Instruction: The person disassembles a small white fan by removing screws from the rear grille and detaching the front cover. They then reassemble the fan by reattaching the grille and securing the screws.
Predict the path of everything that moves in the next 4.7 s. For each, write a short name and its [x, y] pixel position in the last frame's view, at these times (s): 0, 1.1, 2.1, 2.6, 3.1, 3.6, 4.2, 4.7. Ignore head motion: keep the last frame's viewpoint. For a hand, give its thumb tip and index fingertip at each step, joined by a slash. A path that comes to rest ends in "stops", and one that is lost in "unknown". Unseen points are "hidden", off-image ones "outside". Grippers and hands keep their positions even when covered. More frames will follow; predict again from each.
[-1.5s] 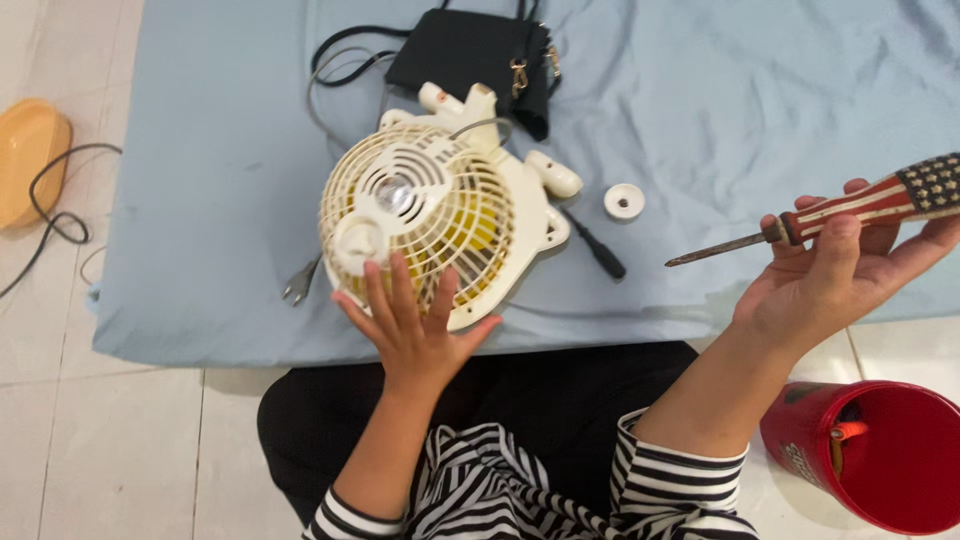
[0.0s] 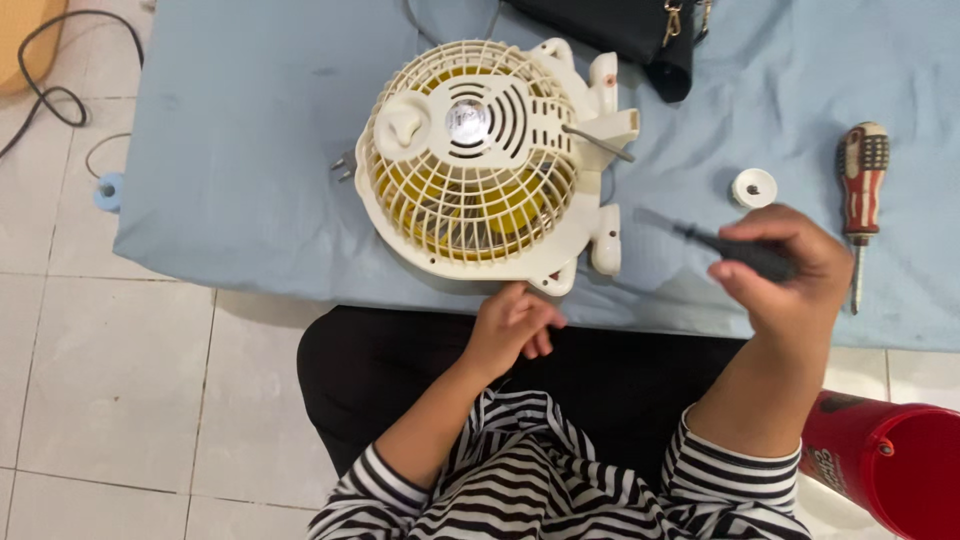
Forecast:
small black screwdriver: [727, 249] [584, 277] [564, 276] [565, 274] [569, 273] [568, 276] stops
left hand: [545, 306]/[548, 279] [555, 299]/[575, 313] [551, 293]/[559, 312] [550, 288]/[565, 304] stops
right hand: [707, 260]/[728, 239] [568, 290]/[601, 261] [569, 285]/[577, 267] [553, 289]/[576, 266] [570, 284]/[584, 260] [569, 286]/[576, 260] [562, 293]/[578, 263] [558, 303]/[569, 273]

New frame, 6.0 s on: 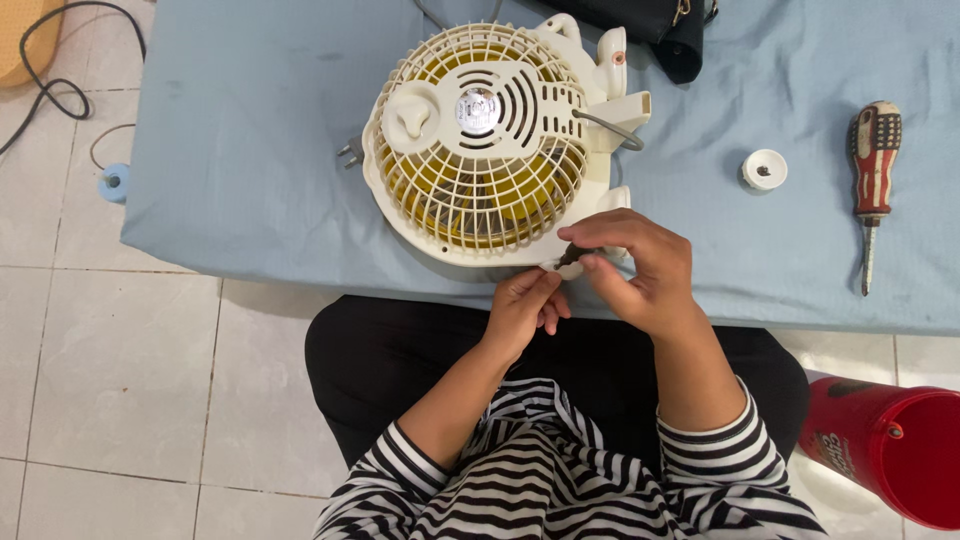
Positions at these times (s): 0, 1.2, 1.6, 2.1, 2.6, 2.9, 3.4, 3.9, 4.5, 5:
small black screwdriver: [571, 253] [569, 261] [570, 255] [572, 251] [582, 253] [584, 250] [583, 253] [582, 255] [586, 254] [609, 249]
right hand: [581, 257]/[582, 238] [566, 276]/[578, 251] [572, 266]/[580, 246] [564, 268]/[580, 244] [565, 269]/[606, 250] [569, 256]/[602, 238] [565, 269]/[601, 240] [569, 268]/[598, 243] [611, 246]/[588, 236] [635, 235]/[615, 230]

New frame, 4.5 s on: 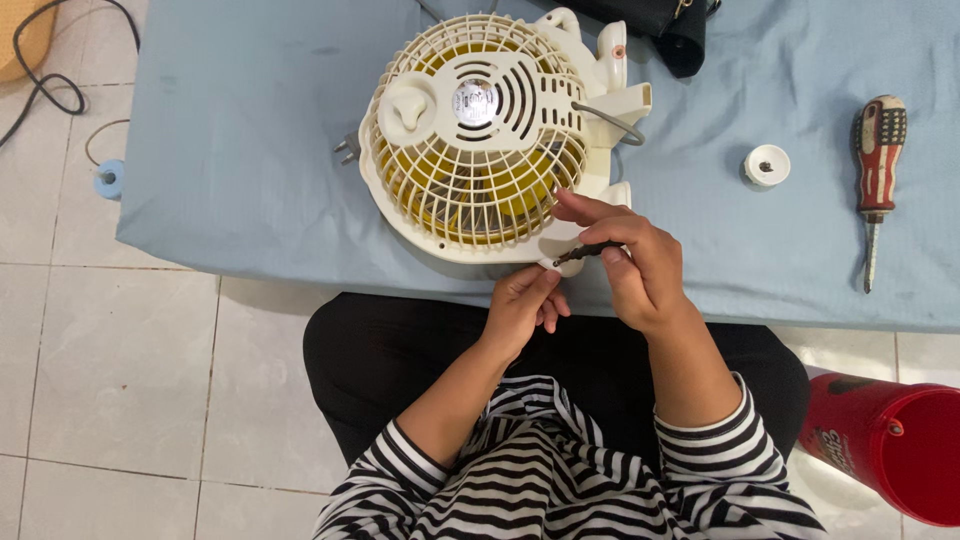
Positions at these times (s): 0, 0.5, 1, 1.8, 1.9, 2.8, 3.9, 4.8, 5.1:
small black screwdriver: [585, 251] [609, 246] [700, 217] [846, 172] [853, 167] [820, 156] [689, 205] hidden hidden
small metal screw: [557, 262] [557, 262] [556, 260] [777, 152] [777, 153] [748, 153] hidden hidden hidden
left hand: [550, 270]/[568, 282] [551, 271]/[567, 282] [549, 270]/[566, 285] [543, 266]/[556, 281] [541, 263]/[554, 284] [544, 263]/[556, 289] [555, 265]/[562, 274] [430, 271]/[450, 257] [407, 255]/[438, 257]
right hand: [611, 242]/[588, 233] [635, 230]/[615, 226] [558, 271]/[562, 247] [796, 151]/[830, 146] [806, 146]/[841, 140] [777, 148]/[806, 130] [634, 229]/[654, 161] [536, 353]/[538, 261] [549, 321]/[551, 272]

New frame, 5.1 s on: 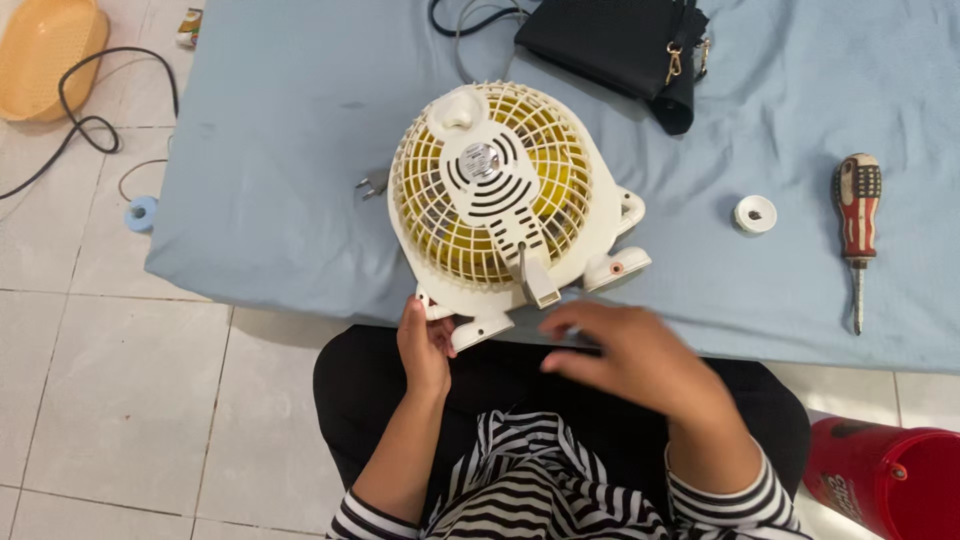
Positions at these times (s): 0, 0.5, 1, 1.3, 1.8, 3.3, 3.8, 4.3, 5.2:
white fan body with yellow blades: [504, 195] [505, 189] [529, 198] [470, 201] [276, 274] [554, 179] [508, 182] [564, 201] [604, 225]
yellow and blue cartoon fan cover: hidden hidden hidden hidden hidden hidden [397, 205] [551, 218] [611, 236]
small black screwdriver: hidden hidden hidden hidden [567, 260] [863, 525] [539, 427] hidden hidden
left hand: [412, 300]/[441, 304] [416, 280]/[401, 256] [461, 263]/[443, 230] [409, 292]/[395, 254] [232, 401]/[207, 349] [455, 227]/[467, 209] [432, 221]/[379, 159] [686, 168]/[679, 119] [491, 335]/[463, 288]
right hand: [548, 368]/[551, 322] [560, 308]/[572, 292] [593, 327]/[602, 309] [609, 344]/[633, 347] [545, 256]/[559, 244] [802, 514]/[852, 488] [511, 442]/[521, 388] [638, 399]/[632, 397] [677, 401]/[701, 369]

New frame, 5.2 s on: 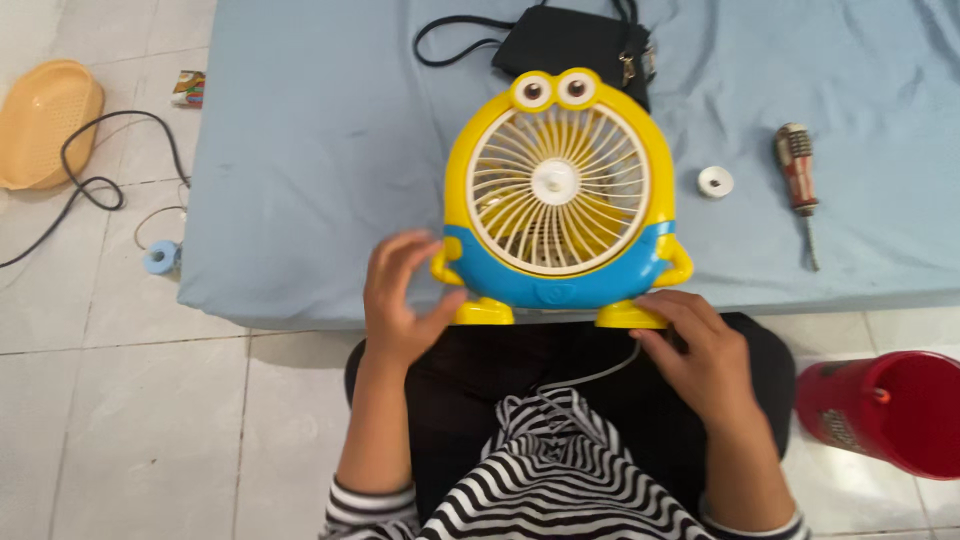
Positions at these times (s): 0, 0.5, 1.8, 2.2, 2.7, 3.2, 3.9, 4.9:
yellow and blue cartoon fan cover: [558, 198] [547, 203] [545, 203] [546, 201] [542, 203] [549, 193] [775, 238] [878, 248]
small black screwdriver: hidden hidden hidden hidden hidden hidden [840, 395] [899, 414]
left hand: [467, 286]/[437, 241] [477, 337]/[469, 301] [473, 333]/[461, 303] [477, 336]/[464, 306] [475, 335]/[461, 305] [474, 325]/[460, 294] [514, 382]/[513, 374] [525, 362]/[530, 351]
right hand: [635, 332]/[648, 296] [632, 336]/[641, 298] [629, 334]/[637, 298] [628, 332]/[639, 299] [629, 334]/[639, 301] [637, 326]/[654, 298] [820, 367]/[842, 349] [891, 380]/[909, 367]

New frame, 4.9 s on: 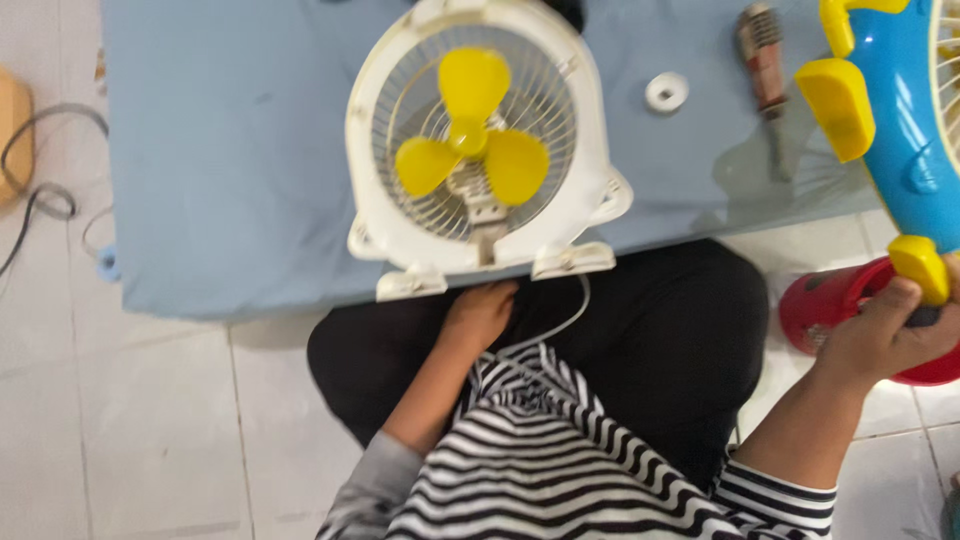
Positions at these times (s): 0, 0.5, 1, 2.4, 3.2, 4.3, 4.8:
yellow and blue cartoon fan cover: [907, 120] outside [933, 64] [876, 64] stops
small black screwdriver: [921, 316] hidden hidden [688, 251] [600, 285] [663, 246] [754, 235]
left hand: [508, 300]/[513, 288] [608, 303]/[610, 293] [649, 100]/[668, 100] [536, 298]/[559, 285] [525, 284]/[557, 273] [543, 277]/[552, 270] [626, 359]/[629, 348]
right hand: [914, 280]/[940, 261] [882, 180]/[919, 174] [850, 187]/[887, 178] [639, 247]/[644, 230] [565, 276]/[558, 258] [628, 236]/[625, 228] [767, 202]/[792, 182]

